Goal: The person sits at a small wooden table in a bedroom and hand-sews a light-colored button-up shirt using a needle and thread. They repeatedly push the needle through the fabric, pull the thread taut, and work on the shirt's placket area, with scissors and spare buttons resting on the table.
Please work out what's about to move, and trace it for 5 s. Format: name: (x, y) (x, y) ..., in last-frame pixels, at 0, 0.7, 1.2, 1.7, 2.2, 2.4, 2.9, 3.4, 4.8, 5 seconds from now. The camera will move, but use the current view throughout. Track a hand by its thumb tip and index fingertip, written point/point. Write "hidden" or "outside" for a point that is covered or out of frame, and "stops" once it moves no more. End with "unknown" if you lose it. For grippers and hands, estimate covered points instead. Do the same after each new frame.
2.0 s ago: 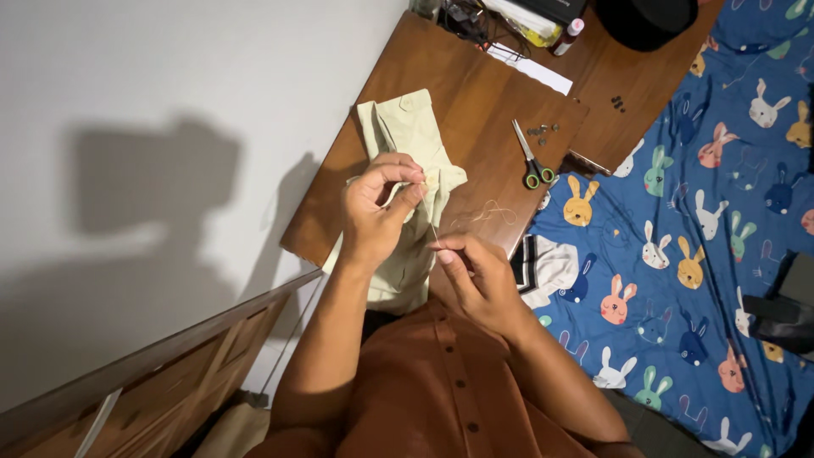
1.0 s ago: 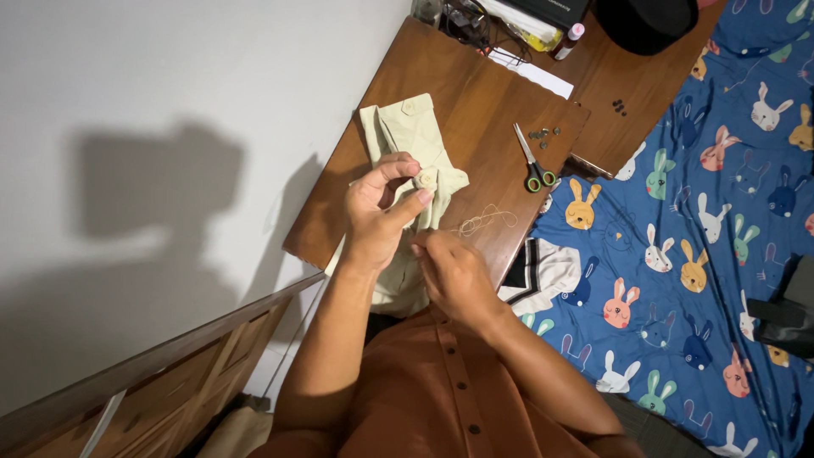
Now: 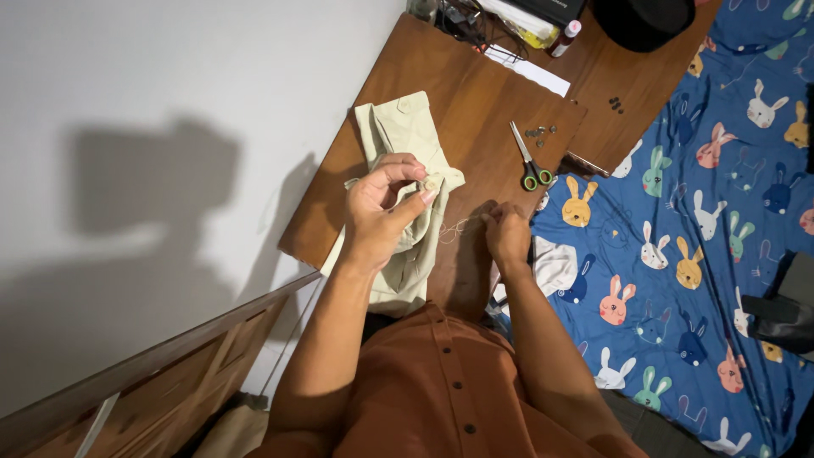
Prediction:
sewing needle with thread: (483, 216) (502, 204) (447, 199) (443, 196) (443, 196) (444, 194) (450, 191) (448, 190) stops
left hand: (429, 196)/(422, 179) (436, 196)/(430, 179) (440, 198)/(435, 183) (441, 196)/(437, 185) (442, 198)/(437, 189) (442, 200)/(438, 191) (443, 203)/(442, 194) (442, 207)/(445, 197) stops
right hand: (476, 200)/(488, 200) (507, 195)/(510, 194) (452, 207)/(458, 206) (447, 205)/(453, 209) (448, 205)/(453, 208) (449, 200)/(453, 205) (453, 194)/(464, 194) (455, 197)/(452, 182) (465, 188)/(446, 180) (466, 188)/(450, 189)

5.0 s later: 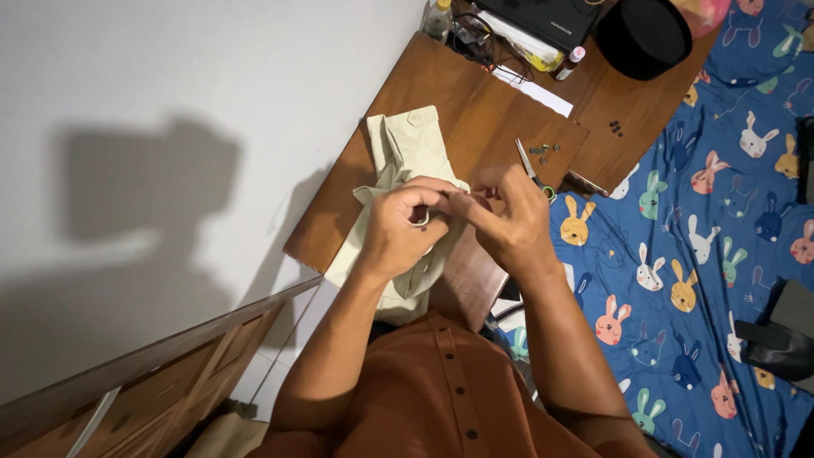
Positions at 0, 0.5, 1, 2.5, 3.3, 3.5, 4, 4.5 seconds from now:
sewing needle with thread: (453, 195) (458, 192) (464, 191) (587, 181) (494, 171) (538, 142) (564, 130) (486, 202)
left hand: (443, 222)/(452, 211) (447, 220)/(454, 215) (451, 221)/(453, 216) (436, 211)/(444, 187) (447, 223)/(455, 198) (448, 226)/(460, 200) (436, 244)/(470, 212) (439, 240)/(468, 209)
right hand: (472, 200)/(457, 200) (475, 193)/(459, 186) (479, 193)/(466, 180) (568, 163)/(572, 165) (499, 170)/(510, 165) (544, 132)/(558, 133) (573, 121)/(583, 125) (489, 202)/(495, 198)

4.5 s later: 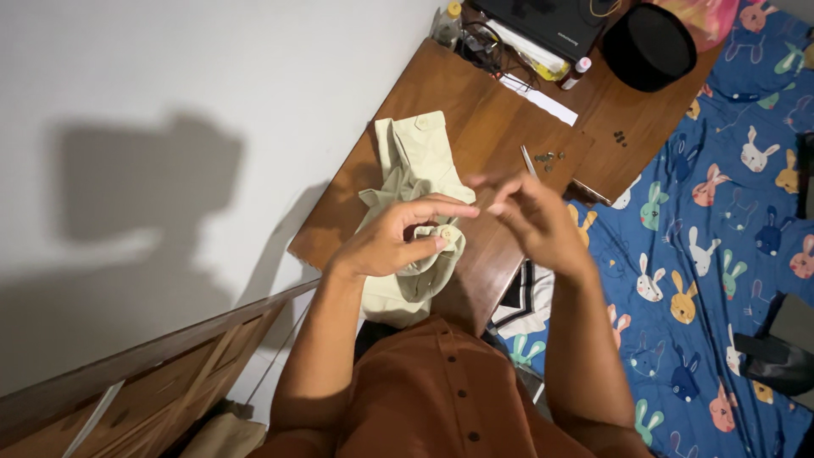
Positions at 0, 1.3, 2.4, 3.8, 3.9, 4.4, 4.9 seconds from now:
sewing needle with thread: (491, 207) (482, 199) (569, 156) (458, 204) (456, 206) (530, 166) (529, 179)
left hand: (443, 244)/(472, 214) (439, 242)/(466, 204) (442, 237)/(468, 199) (448, 195)/(456, 202) (447, 196)/(455, 203) (452, 199)/(464, 221) (451, 206)/(458, 221)
right hand: (494, 208)/(500, 204) (486, 206)/(489, 200) (586, 152)/(586, 152) (459, 214)/(467, 208) (463, 213)/(470, 208) (539, 164)/(551, 162) (536, 186)/(543, 178)

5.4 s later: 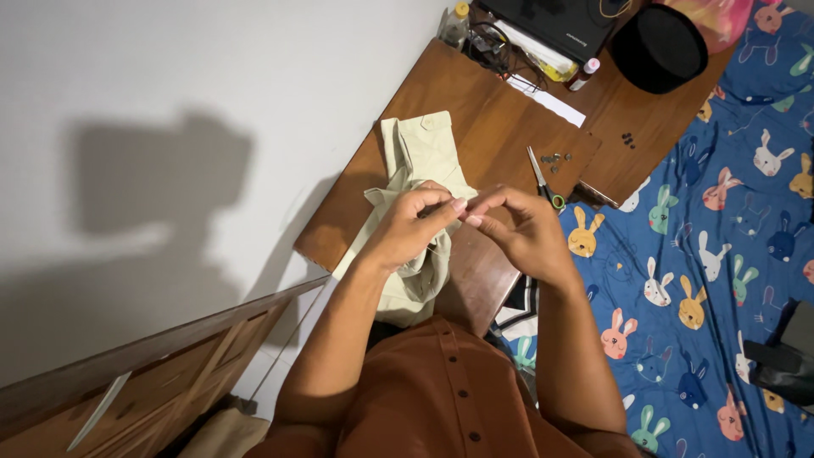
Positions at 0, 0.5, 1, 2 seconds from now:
sewing needle with thread: (467, 214) (480, 204) (552, 162) (468, 213)
right hand: (469, 222)/(473, 215) (485, 208)/(490, 204) (560, 156)/(570, 156) (476, 214)/(482, 208)

